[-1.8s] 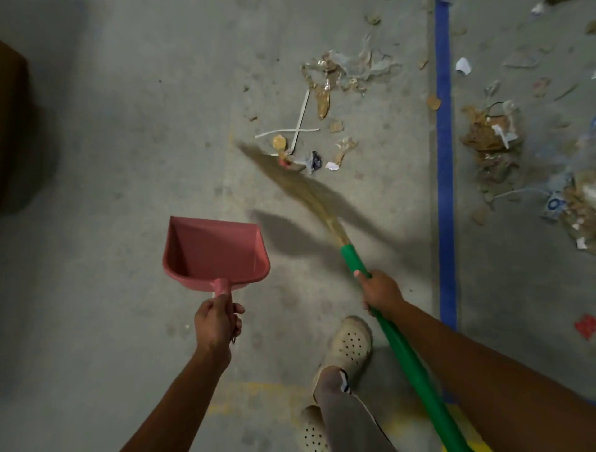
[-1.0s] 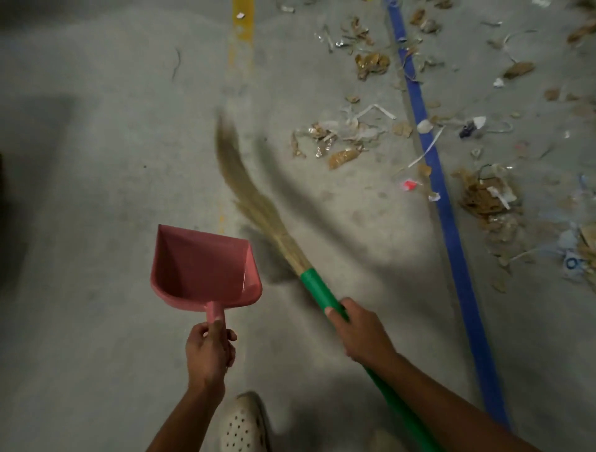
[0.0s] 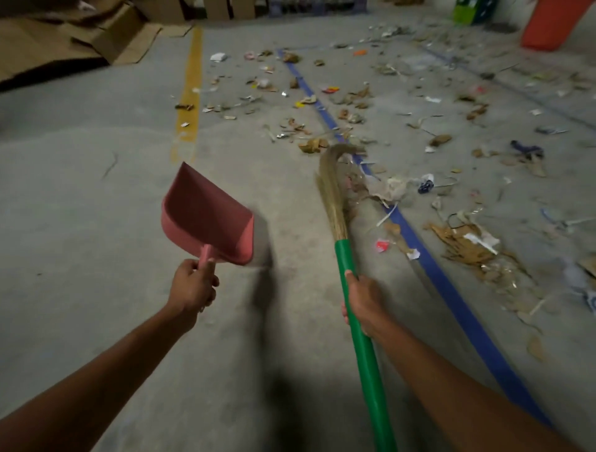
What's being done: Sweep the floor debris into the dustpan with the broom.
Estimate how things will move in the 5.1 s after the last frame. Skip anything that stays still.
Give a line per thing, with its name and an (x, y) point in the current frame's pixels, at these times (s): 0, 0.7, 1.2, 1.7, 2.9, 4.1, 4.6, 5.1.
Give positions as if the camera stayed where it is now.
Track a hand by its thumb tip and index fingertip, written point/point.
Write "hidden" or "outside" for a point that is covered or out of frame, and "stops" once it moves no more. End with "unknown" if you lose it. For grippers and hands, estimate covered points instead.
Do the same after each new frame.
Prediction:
pink dustpan: (207, 219) (297, 230) (290, 190) (229, 140) (271, 129) (315, 125) (291, 114) (186, 73)
grass broom with green handle: (344, 248) (438, 323) (436, 241) (320, 184) (368, 178) (416, 162) (369, 155) (261, 79)
left hand: (209, 258)/(208, 269) (294, 266)/(292, 275) (293, 226)/(293, 241) (237, 173)/(238, 184) (271, 149)/(272, 160) (315, 142)/(312, 156) (293, 127)/(294, 143) (195, 86)/(204, 103)
right hand: (349, 271)/(345, 288) (447, 350)/(443, 374) (457, 264)/(457, 286) (333, 201)/(340, 211) (367, 195)/(365, 204) (416, 180)/(410, 192) (369, 169)/(367, 183) (264, 92)/(270, 104)

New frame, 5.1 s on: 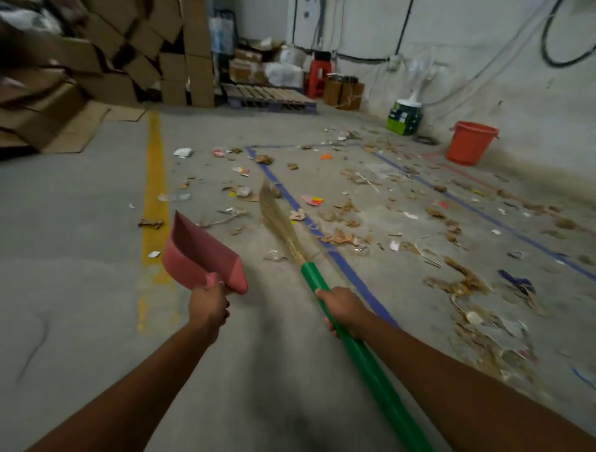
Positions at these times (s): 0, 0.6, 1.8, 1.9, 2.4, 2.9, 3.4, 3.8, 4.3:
pink dustpan: (202, 257) (126, 271) (206, 230) (212, 228) (239, 233) (233, 200) (268, 218) (316, 175) (248, 184)
grass broom with green handle: (310, 270) (225, 286) (286, 260) (281, 255) (321, 276) (304, 233) (376, 275) (436, 222) (322, 215)
left hand: (217, 278)/(225, 294) (141, 291)/(142, 302) (211, 254)/(209, 260) (217, 252)/(215, 259) (246, 252)/(246, 261) (239, 222)/(240, 230) (273, 235)/(275, 250) (321, 194)/(326, 207) (249, 200)/(251, 213)
right hand: (318, 290)/(324, 304) (231, 300)/(238, 310) (288, 274)/(289, 284) (285, 270)/(286, 279) (324, 288)/(327, 301) (308, 248)/(308, 260) (380, 287)/(384, 299) (445, 236)/(446, 250) (335, 224)/(339, 236)

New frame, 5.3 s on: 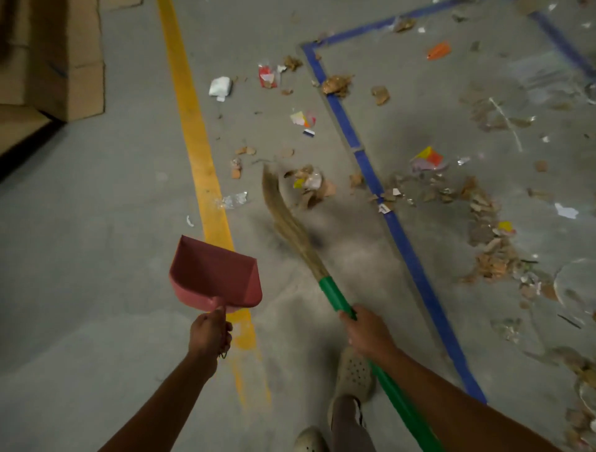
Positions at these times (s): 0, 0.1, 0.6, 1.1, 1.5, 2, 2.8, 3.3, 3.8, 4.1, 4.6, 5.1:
pink dustpan: (215, 275) (203, 272) (158, 281) (201, 242) (236, 221) (298, 216) (303, 205) (221, 162) (156, 166) (177, 159) (237, 123) (271, 120)
grass broom with green handle: (328, 284) (301, 278) (228, 275) (316, 251) (310, 253) (419, 262) (399, 250) (297, 183) (222, 185) (268, 174) (313, 148) (353, 162)
left hand: (221, 304)/(225, 323) (210, 299)/(214, 317) (168, 294)/(180, 311) (202, 257)/(206, 279) (236, 241)/(237, 262) (289, 246)/(291, 254) (298, 223)/(303, 233) (219, 197)/(216, 207) (169, 197)/(168, 198) (185, 186)/(184, 190) (239, 155)/(238, 153) (269, 148)/(269, 147)
right hand: (339, 311)/(345, 321) (313, 304)/(321, 313) (242, 288)/(252, 287) (311, 268)/(318, 277) (311, 277)/(317, 284) (416, 278)/(410, 293) (397, 264)/(397, 279) (293, 204)/(294, 217) (226, 195)/(237, 204) (268, 184)/(276, 197) (310, 163)/(311, 174) (351, 171)/(351, 185)

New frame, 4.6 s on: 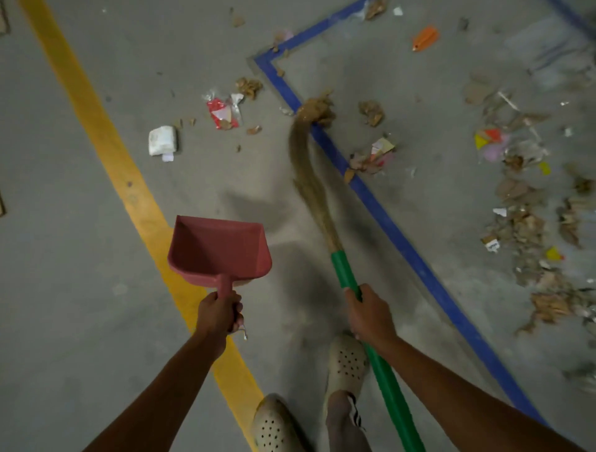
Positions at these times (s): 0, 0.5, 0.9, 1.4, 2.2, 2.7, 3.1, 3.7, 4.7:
pink dustpan: (220, 251) (266, 225) (295, 194) (210, 199) (46, 191) (68, 159) (95, 147) (207, 97) (267, 76)
grass broom with green handle: (339, 259) (387, 248) (448, 228) (300, 206) (162, 184) (191, 155) (205, 178) (322, 144) (379, 145)
white square packet: (162, 141) (162, 141) (162, 141) (162, 141) (162, 141) (253, 47) (269, 53) stops
red and clear wrapper: (222, 112) (222, 112) (222, 112) (222, 112) (222, 112) (261, 67) (258, 51) (367, 24) (377, 42)
crumpled brown tape ball: (317, 111) (331, 111) (331, 111) (331, 111) (331, 111) (331, 111) (331, 111) (384, 109) (464, 122)
left hand: (237, 300)/(236, 302) (274, 267)/(275, 270) (300, 228)/(304, 240) (221, 231)/(225, 239) (58, 208)/(73, 225) (73, 177)/(90, 197) (103, 174)/(110, 184) (207, 134)/(207, 138) (255, 103)/(256, 110)
right hand: (345, 288)/(348, 301) (390, 265)/(393, 281) (449, 252)/(440, 270) (306, 233)/(314, 248) (167, 198)/(176, 214) (190, 175)/(196, 192) (203, 189)/(214, 206) (318, 163)/(313, 180) (372, 160)/(360, 173)

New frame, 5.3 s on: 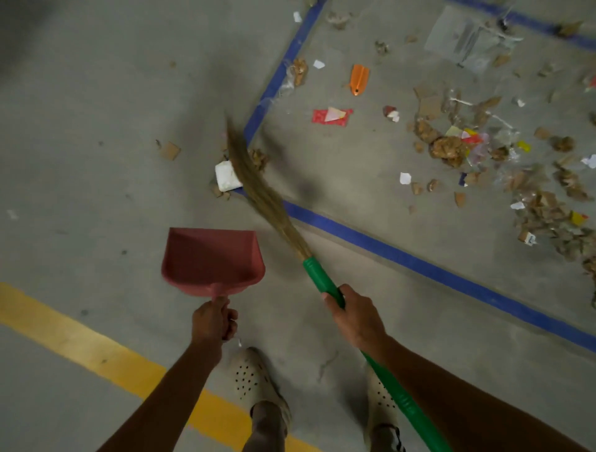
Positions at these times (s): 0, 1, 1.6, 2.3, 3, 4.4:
pink dustpan: (213, 261) (183, 233) (126, 199) (75, 179) (117, 137) outside
grass broom with green handle: (313, 267) (335, 217) (239, 189) (167, 179) (254, 148) (111, 92)
white square packet: (227, 175) (346, 74) (382, 77) stops
red and clear wrapper: (332, 116) (368, 102) (380, 99) stops
left hand: (225, 299)/(230, 305) (194, 268)/(198, 274) (143, 239)/(147, 243) (96, 209)/(99, 211) (124, 171)/(124, 175) (1, 119)/(7, 124)
right hand: (323, 292)/(335, 302) (334, 232)/(335, 253) (244, 209)/(257, 227) (176, 188)/(194, 197) (247, 170)/(248, 184) (113, 113)/(129, 124)

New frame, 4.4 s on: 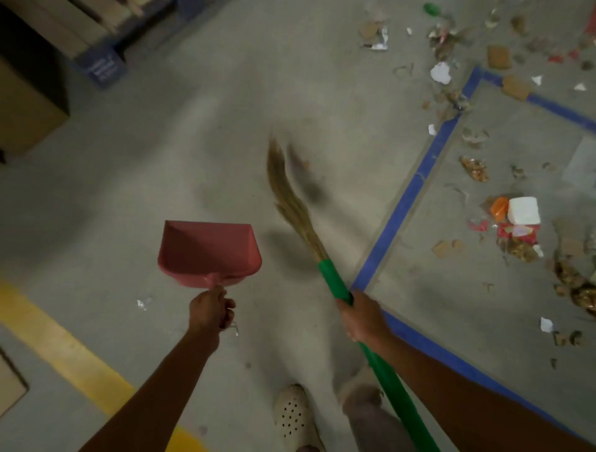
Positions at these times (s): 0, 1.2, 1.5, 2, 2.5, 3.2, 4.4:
pink dustpan: (210, 253) (350, 150) (382, 168) (431, 193) (423, 209) (513, 231) (475, 205)
grass broom with green handle: (327, 267) (425, 206) (456, 253) (548, 299) (487, 323) (559, 356) (523, 298)
white square packet: (523, 211) (523, 211) (523, 211) outside stops
orange plastic piece: (499, 208) (499, 208) (499, 208) (584, 237) outside stops
left hand: (223, 291)/(228, 296) (342, 184)/(345, 189) (373, 190)/(370, 201) (414, 213)/(406, 224) (407, 232)/(403, 240) (484, 253)/(486, 260) (455, 225)/(452, 233)
right hand: (334, 298)/(343, 306) (427, 226)/(431, 237) (455, 267)/(454, 283) (535, 318)/(527, 329) (486, 340)/(483, 353) (557, 381)/(551, 393) (526, 313)/(521, 329)

